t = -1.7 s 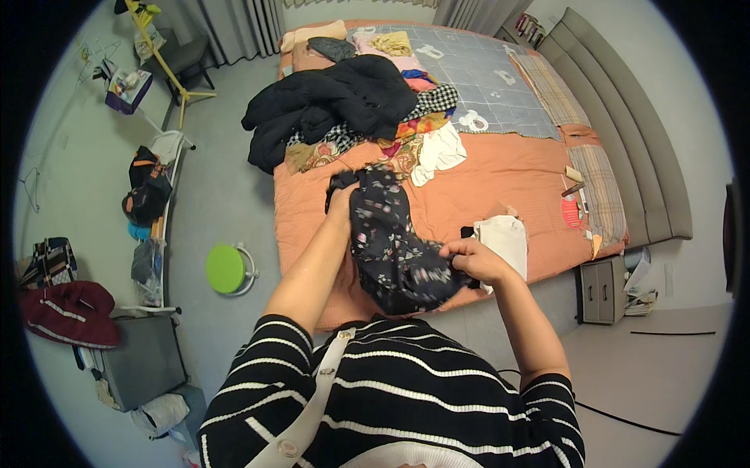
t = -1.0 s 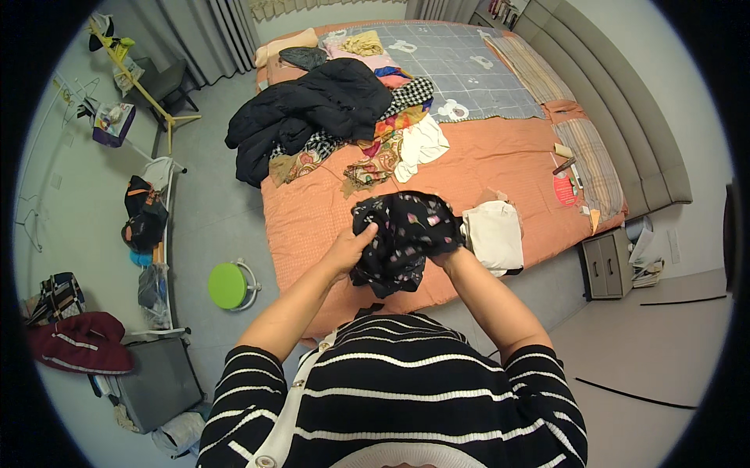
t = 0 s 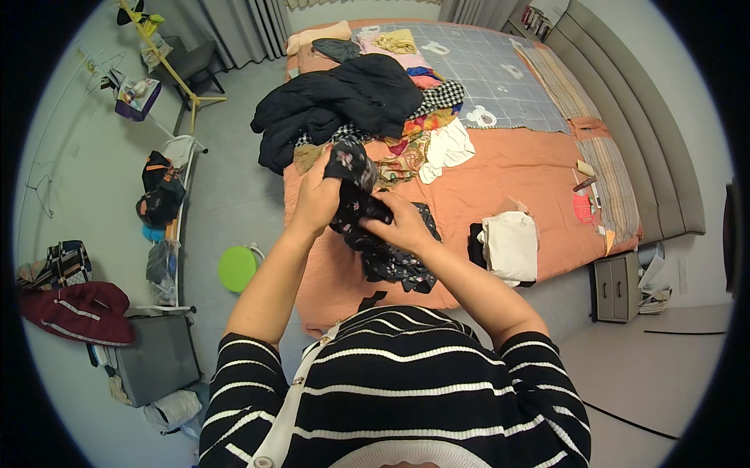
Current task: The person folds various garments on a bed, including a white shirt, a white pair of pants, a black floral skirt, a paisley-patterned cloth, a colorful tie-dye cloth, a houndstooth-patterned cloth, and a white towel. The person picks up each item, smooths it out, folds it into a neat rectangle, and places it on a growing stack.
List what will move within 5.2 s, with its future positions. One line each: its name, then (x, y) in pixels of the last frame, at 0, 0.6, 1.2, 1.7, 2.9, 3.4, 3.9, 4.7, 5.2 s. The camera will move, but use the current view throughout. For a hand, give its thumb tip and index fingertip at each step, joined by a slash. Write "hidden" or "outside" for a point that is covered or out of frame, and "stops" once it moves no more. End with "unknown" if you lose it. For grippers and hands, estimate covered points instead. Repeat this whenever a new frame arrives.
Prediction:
black floral dress: (373, 222) (393, 212) (397, 221) (393, 220) (394, 212) (399, 217) (391, 233) (456, 119) (483, 152)
left hand: (341, 162)/(352, 158) (302, 155)/(310, 142) (317, 171)/(328, 157) (324, 171)/(344, 164) (303, 149)/(304, 146) (313, 150)/(332, 162) (391, 140)/(411, 147) (373, 182)/(420, 172) (267, 192)/(285, 171)
right hand: (371, 221)/(374, 197) (471, 171)/(463, 151) (474, 178)/(457, 164) (446, 165)/(445, 173) (481, 169)/(476, 165) (471, 154)/(460, 164) (388, 178)/(393, 167) (567, 51)/(547, 46) (633, 140)/(623, 133)

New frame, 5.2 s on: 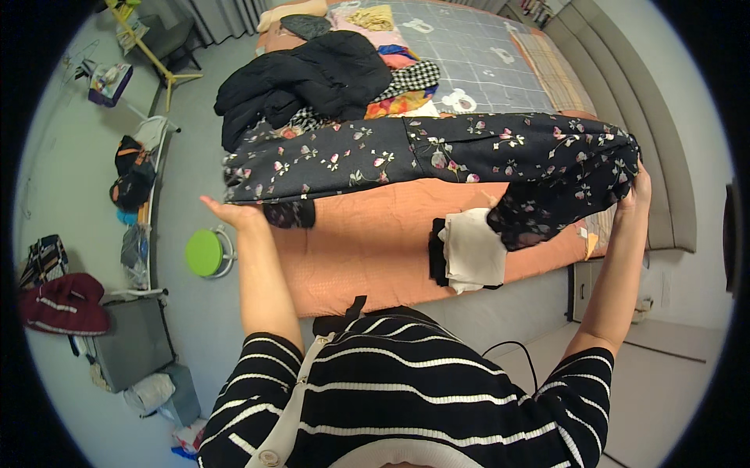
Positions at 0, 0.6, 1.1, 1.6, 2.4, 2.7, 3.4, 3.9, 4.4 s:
black floral dress: (428, 152) (399, 139) (404, 153) (410, 179) (397, 190) (391, 193) (378, 198) (355, 183) (333, 177)
left hand: (199, 195)/(222, 168) (266, 219)/(275, 221) (432, 194)/(424, 182) (467, 220)/(473, 224) (406, 187)/(413, 186) (376, 212)/(381, 223) (313, 217)/(318, 216) (277, 224)/(283, 222) (270, 219)/(274, 215)
right hand: (632, 150)/(620, 140) (577, 114)/(565, 106) (547, 105)/(539, 101) (535, 156)/(530, 152) (517, 187)/(515, 188) (496, 178)/(503, 188) (545, 185)/(554, 194) (324, 193)/(320, 178) (295, 167)/(293, 149)

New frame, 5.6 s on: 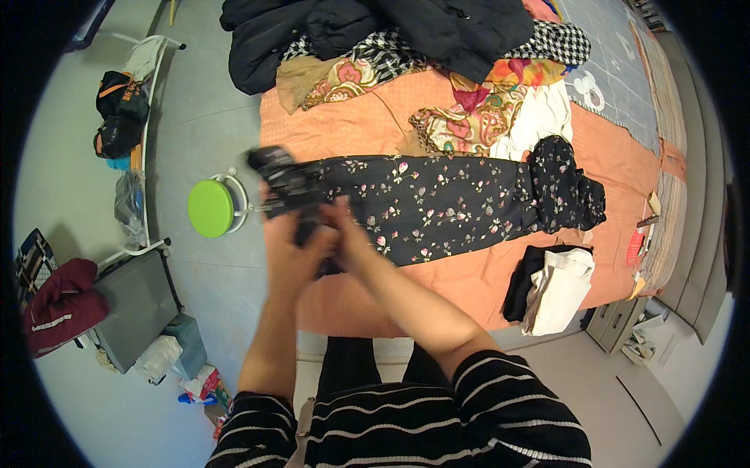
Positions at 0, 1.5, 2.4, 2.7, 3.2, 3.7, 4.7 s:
black floral dress: (428, 205) (466, 208) (451, 197) (468, 202) (351, 225) (362, 215) (360, 212)
left hand: (327, 235)/(312, 208) (330, 209)/(305, 197) unknown
right hand: (345, 199)/(312, 204) (502, 188)/(515, 175) (572, 184)/(580, 203) (584, 181)/(580, 176) (248, 295)/(251, 254) (418, 213)/(421, 202) (375, 224)/(384, 195)

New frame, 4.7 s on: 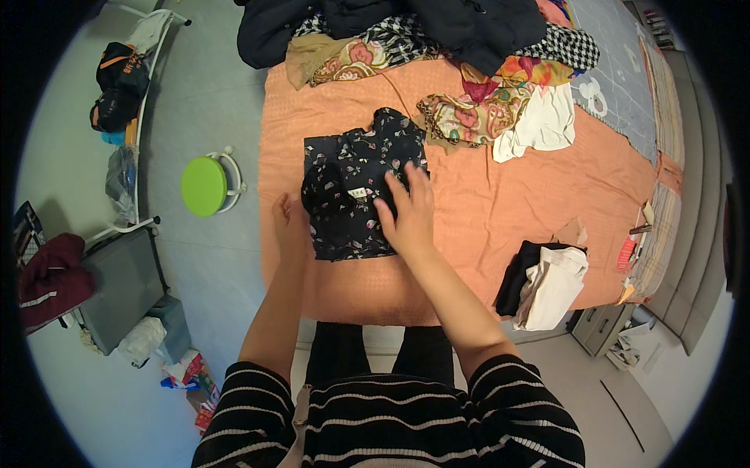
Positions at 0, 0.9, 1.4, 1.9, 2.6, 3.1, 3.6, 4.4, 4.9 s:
black floral dress: (363, 191) (360, 201) (367, 198) (366, 195) (450, 253) (546, 281) (546, 281) (545, 290) (545, 290)
left hand: (298, 197)/(290, 194) (325, 198)/(301, 188) (345, 201)/(315, 183) (335, 199)/(312, 190) (420, 264)/(414, 232) (528, 291)/(532, 274) (488, 300)/(487, 284) (401, 281)/(399, 260) (415, 180)/(412, 172)
right hand: (377, 204)/(389, 175) (369, 170)/(376, 140) (394, 207)/(418, 187) (413, 192)/(437, 178) (490, 273)/(499, 248) (569, 301)/(582, 287) (532, 285)/(546, 275) (429, 297)/(441, 276) (416, 223)/(439, 203)

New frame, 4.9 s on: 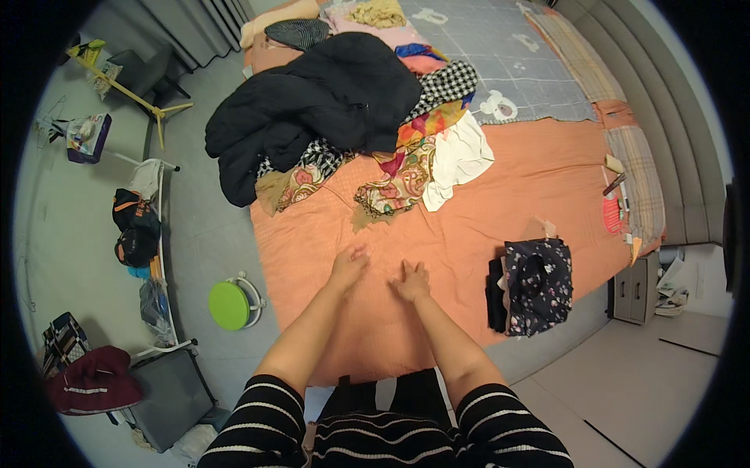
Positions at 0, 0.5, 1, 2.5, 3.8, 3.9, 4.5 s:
paisley-patterned cloth: (395, 190) (411, 181) (433, 265) (289, 439) (299, 457) (296, 444) outside
left hand: (368, 252)/(367, 247) (394, 202)/(389, 199) (399, 367)/(388, 363) (183, 420)/(199, 398) (159, 428)/(204, 356) (187, 413)/(218, 360) unknown
right hand: (390, 284)/(406, 262) (395, 287)/(402, 262) (447, 231)/(431, 234) (352, 442)/(332, 432) (266, 421)/(287, 397) (281, 394)/(295, 372) unknown

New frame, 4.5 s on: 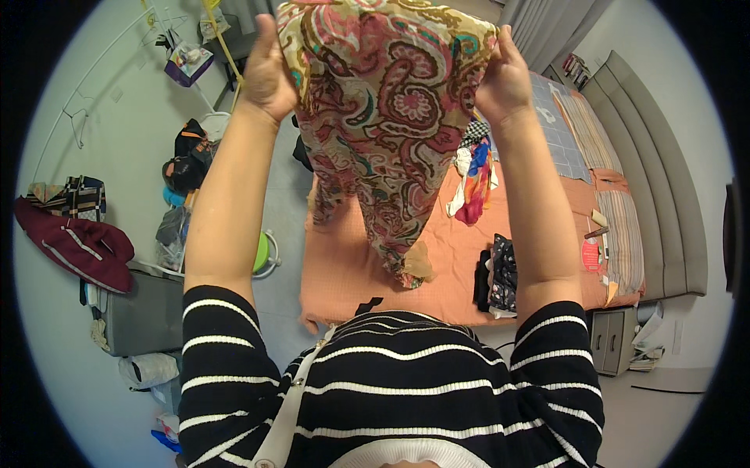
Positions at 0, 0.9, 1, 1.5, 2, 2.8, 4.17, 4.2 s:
paisley-patterned cloth: (384, 117) (216, 150) (208, 141) (373, 76) (416, 215) (422, 213) (388, 216) (388, 217)
left hand: (282, 25)/(325, 26) (93, 56)/(110, 49) (102, 43)/(118, 40) (446, 120)/(430, 82) (499, 279)/(492, 251) (475, 265)/(473, 255) (342, 237)/(339, 234) (340, 239)/(336, 235)
right hand: (492, 28)/(444, 24) outside/(190, 2) outside (460, 25)/(441, 31) (502, 191)/(498, 186) (508, 214)/(506, 207) (395, 228)/(399, 216) (401, 227)/(405, 215)

